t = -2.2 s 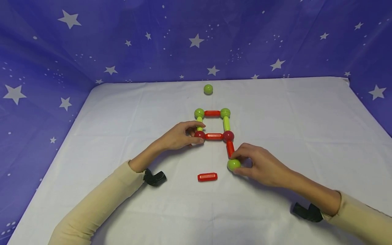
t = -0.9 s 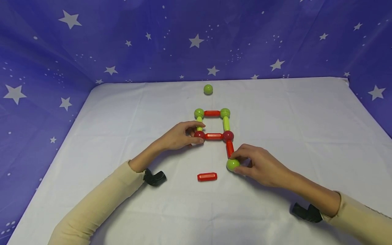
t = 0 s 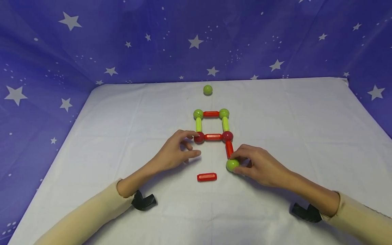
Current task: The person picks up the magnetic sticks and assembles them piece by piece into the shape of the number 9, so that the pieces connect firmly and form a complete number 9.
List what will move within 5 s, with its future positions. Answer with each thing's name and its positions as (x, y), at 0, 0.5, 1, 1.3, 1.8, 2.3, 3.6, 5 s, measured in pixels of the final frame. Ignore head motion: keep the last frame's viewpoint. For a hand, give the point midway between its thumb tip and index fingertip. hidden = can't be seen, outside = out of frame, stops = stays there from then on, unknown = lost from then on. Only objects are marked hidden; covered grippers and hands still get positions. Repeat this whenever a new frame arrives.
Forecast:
red magnetic stick: (207, 177) (207, 177) (206, 171) (205, 169) (211, 168) (216, 167) stops
left hand: (199, 146) (207, 175) (205, 173) (205, 172) (210, 170) (215, 170) (214, 168) (207, 92)

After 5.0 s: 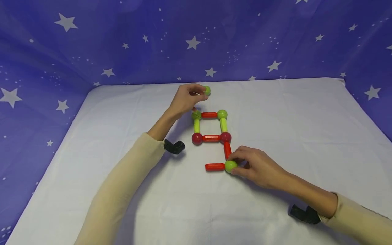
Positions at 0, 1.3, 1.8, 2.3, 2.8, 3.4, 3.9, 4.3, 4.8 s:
green magnetic ball: (206, 91) (206, 92) (205, 92) (206, 91) (207, 95) (205, 104) (201, 114) (193, 124) (193, 146)
left hand: (205, 93) (206, 91) (207, 91) (207, 91) (209, 94) (207, 104) (203, 114) (195, 126) (195, 148)

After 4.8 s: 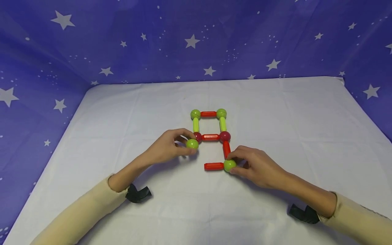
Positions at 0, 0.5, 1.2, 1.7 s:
green magnetic ball: (192, 145) (195, 162) (197, 166) (197, 167)
left hand: (194, 147) (197, 165) (199, 169) (199, 170)

